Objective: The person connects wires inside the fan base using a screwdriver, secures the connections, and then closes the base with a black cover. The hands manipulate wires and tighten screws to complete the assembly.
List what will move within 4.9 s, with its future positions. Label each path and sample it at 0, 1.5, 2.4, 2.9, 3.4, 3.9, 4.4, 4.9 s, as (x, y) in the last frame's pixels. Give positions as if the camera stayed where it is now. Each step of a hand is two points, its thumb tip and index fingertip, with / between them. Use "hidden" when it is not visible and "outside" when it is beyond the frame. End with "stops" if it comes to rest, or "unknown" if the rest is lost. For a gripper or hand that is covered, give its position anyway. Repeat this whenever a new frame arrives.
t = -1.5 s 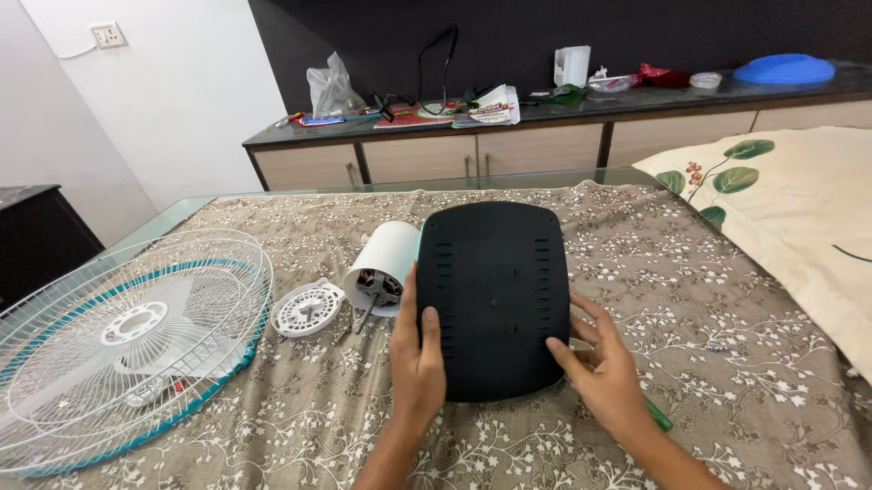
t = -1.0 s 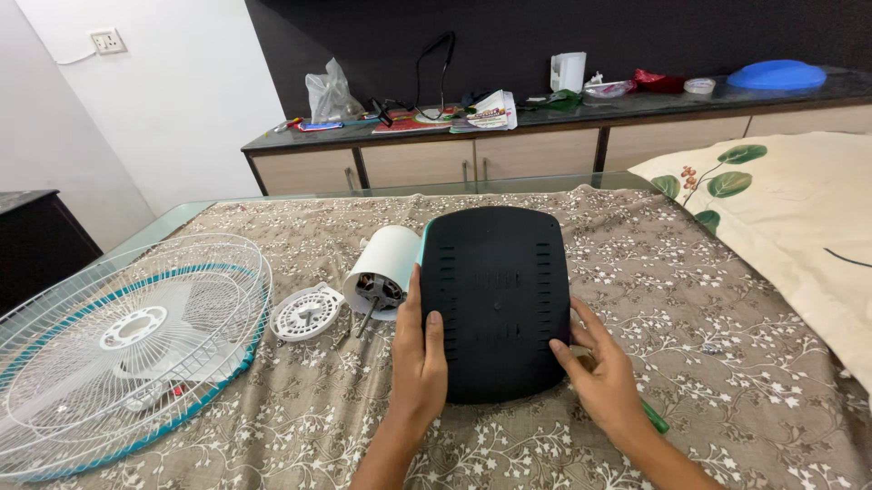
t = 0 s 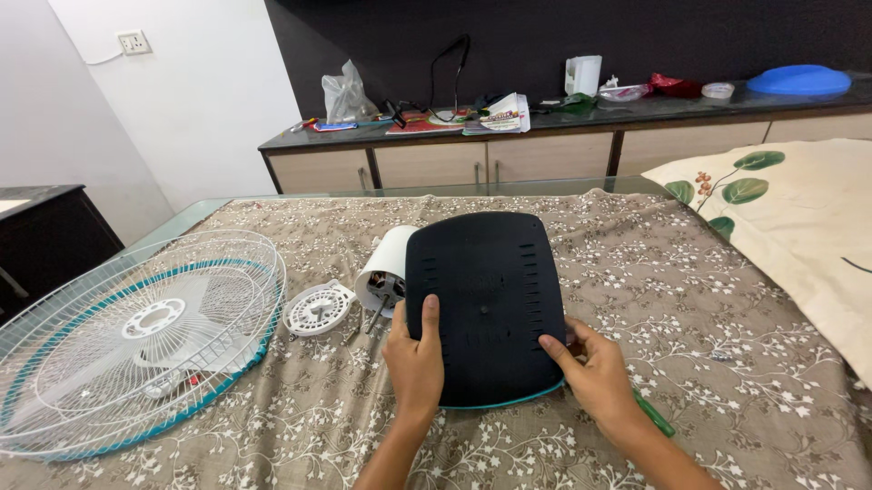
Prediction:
left hand: (432, 297)/(433, 308) (435, 305)/(406, 264) (429, 306)/(397, 267) (421, 296)/(391, 262) (440, 310)/(401, 268) (440, 307)/(402, 268) (449, 314)/(400, 268) (465, 324)/(402, 270)
right hand: (543, 341)/(551, 321) (541, 346)/(567, 299) (466, 233)/(478, 204) (414, 236)/(429, 232) (436, 259)/(444, 205) (468, 373)/(461, 318) (514, 360)/(577, 299) (513, 354)/(552, 315)

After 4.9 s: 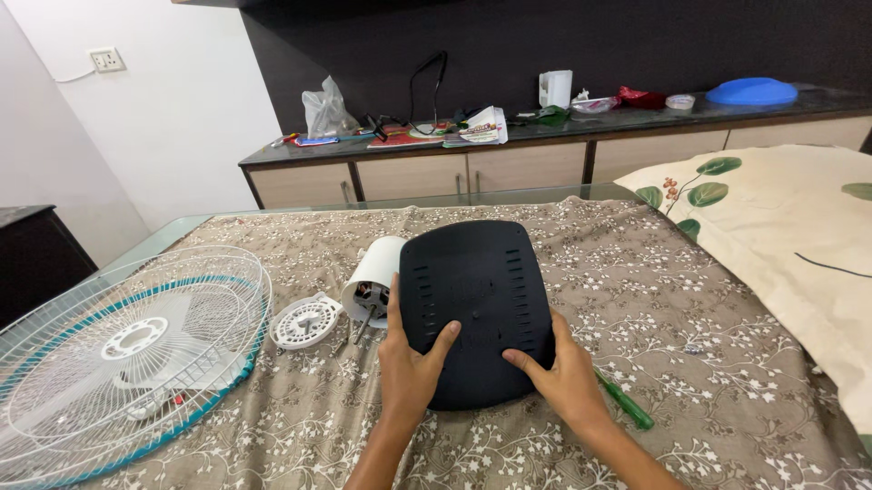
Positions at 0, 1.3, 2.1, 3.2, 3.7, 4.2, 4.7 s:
green screwdriver: (620, 397) (620, 397) (620, 397) hidden hidden hidden (617, 379)
small silver screw: hidden hidden (699, 347) (547, 366) stops
left hand: (455, 324)/(392, 276) (451, 325)/(392, 276) (454, 321)/(394, 272) (449, 319)/(406, 293) stops
right hand: (502, 352)/(537, 314) (557, 330)/(574, 307) (710, 350)/(705, 336) (552, 370)/(551, 364) (551, 372)/(555, 373) (550, 367)/(557, 373) (604, 380)/(627, 378)

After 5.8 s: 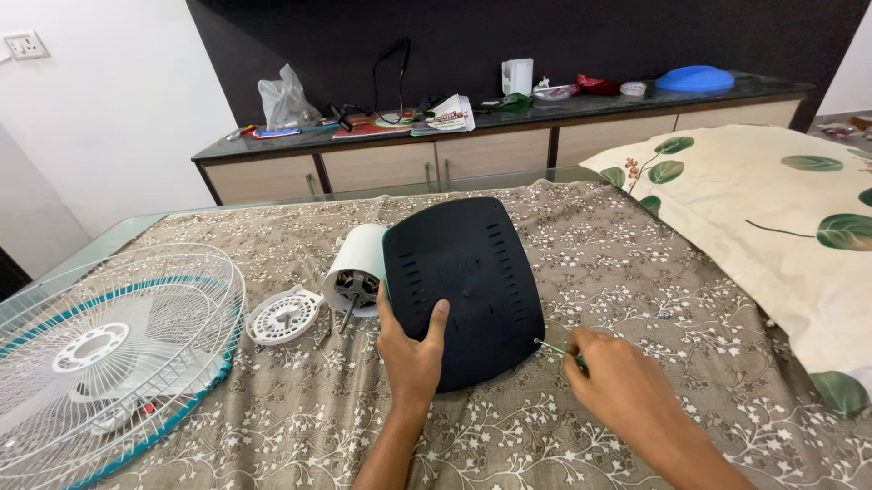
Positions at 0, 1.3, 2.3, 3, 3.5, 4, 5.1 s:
green screwdriver: (575, 358) (570, 362) (561, 357) (559, 354) stops
right hand: (573, 359)/(582, 357) (566, 362)/(579, 361) (562, 360)/(578, 374) (584, 365)/(570, 347) (551, 353)/(576, 369) (582, 371)/(567, 355) (589, 374)/(563, 343)

